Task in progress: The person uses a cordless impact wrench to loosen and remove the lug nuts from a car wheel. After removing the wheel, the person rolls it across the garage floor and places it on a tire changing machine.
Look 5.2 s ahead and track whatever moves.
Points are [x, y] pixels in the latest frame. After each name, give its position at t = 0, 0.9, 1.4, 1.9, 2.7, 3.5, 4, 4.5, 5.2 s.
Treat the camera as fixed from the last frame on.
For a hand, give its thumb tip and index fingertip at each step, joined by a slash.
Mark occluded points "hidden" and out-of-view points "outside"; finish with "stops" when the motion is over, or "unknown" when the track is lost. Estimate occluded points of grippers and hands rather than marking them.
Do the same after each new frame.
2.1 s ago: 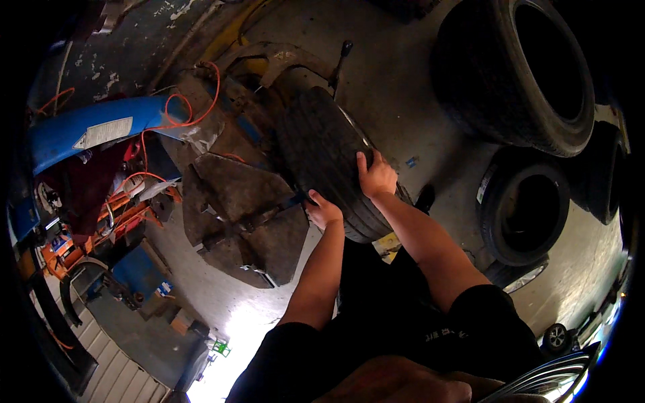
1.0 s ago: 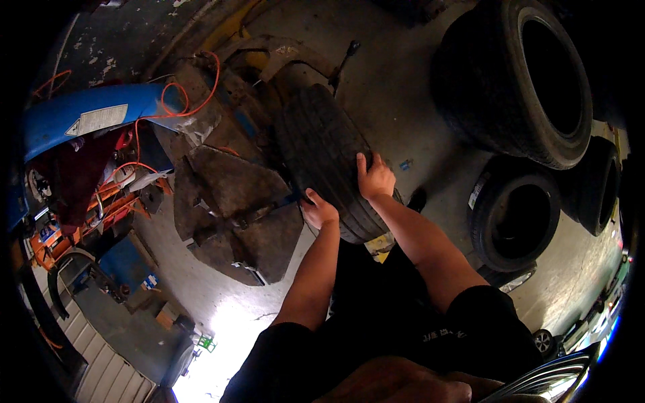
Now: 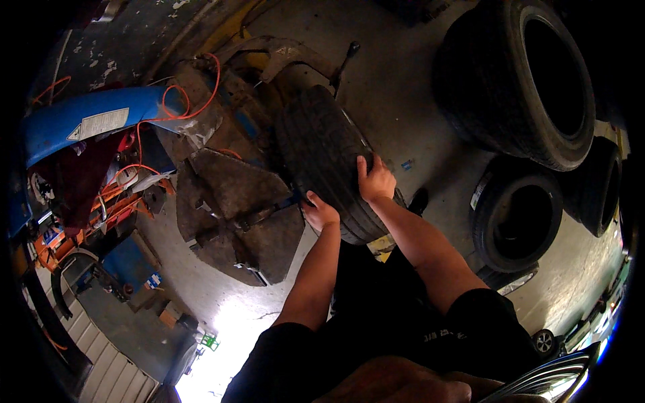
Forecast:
car wheel with black tire and silver alloy rim: [335, 162] [335, 162] [334, 162] [332, 162] [339, 165] [333, 175] [338, 172] [355, 176] [352, 172]
left hand: [308, 190]/[303, 197] [308, 190]/[304, 196] [307, 190]/[303, 196] [306, 190]/[303, 198] [293, 192]/[294, 192] [318, 224]/[327, 218] [359, 229]/[363, 216] [352, 169]/[349, 146] [355, 171]/[351, 147]
right hand: [361, 157]/[374, 155] [361, 157]/[376, 155] [360, 157]/[374, 155] [359, 157]/[374, 153] [356, 159]/[368, 153] [396, 211]/[395, 212] [394, 201]/[395, 198] [384, 195]/[380, 188] [383, 197]/[377, 189]

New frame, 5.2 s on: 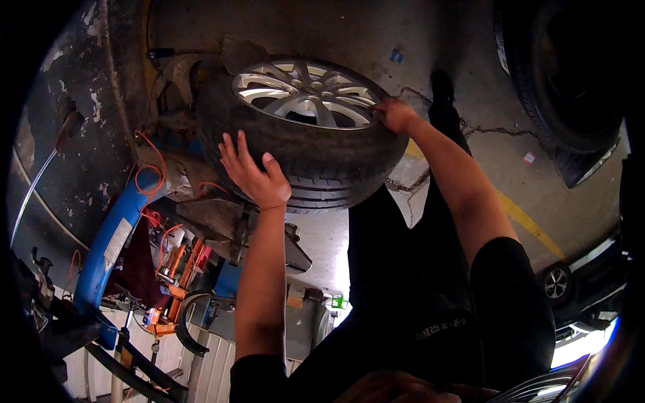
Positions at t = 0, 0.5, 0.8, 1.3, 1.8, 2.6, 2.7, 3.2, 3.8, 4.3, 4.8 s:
right hand: [380, 116]/[370, 109] [380, 116]/[370, 109] [381, 116]/[372, 106] [383, 117]/[371, 109] [382, 117]/[371, 110] [381, 114]/[370, 107] [381, 113]/[372, 107] [386, 115]/[385, 110] [362, 96]/[363, 94] stops

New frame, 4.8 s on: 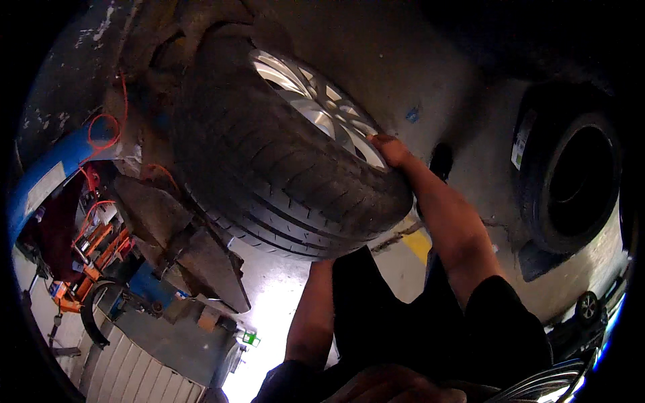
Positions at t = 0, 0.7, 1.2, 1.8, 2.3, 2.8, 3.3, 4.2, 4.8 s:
car wheel with black tire and silver alloy rim: [289, 153] [286, 144] [284, 139] [271, 133] [259, 140] [266, 135] stops
metal bead breaker arm with black-gripped handle: [222, 12] [222, 12] [222, 12] outside [203, 7] [217, 0] [216, 2] [209, 4] [205, 8]
left hand: [312, 220]/[324, 204] [293, 230]/[306, 209] [246, 169]/[197, 137] [292, 172]/[238, 135] [322, 199]/[271, 162] [317, 187]/[266, 146] unknown
right hand: [367, 136]/[368, 142] [359, 143]/[365, 144] [344, 142]/[352, 141] outside outside outside outside outside outside

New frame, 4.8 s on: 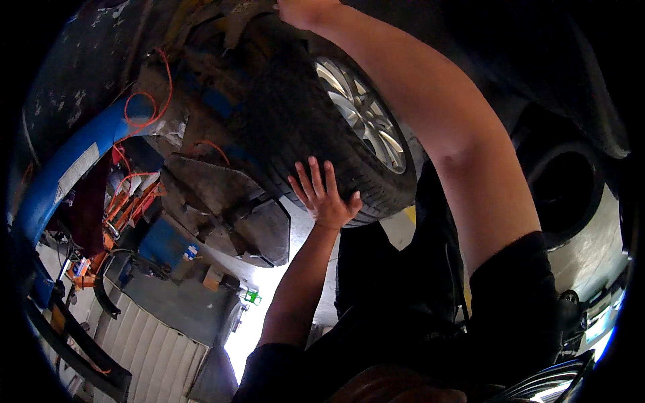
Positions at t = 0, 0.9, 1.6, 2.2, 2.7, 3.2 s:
metal bead breaker arm with black-gripped handle: [268, 10] [281, 21] stops
left hand: [358, 190]/[328, 159] [351, 200]/[322, 170] stops
right hand: [289, 2]/[290, 0] [362, 179]/[370, 152] stops

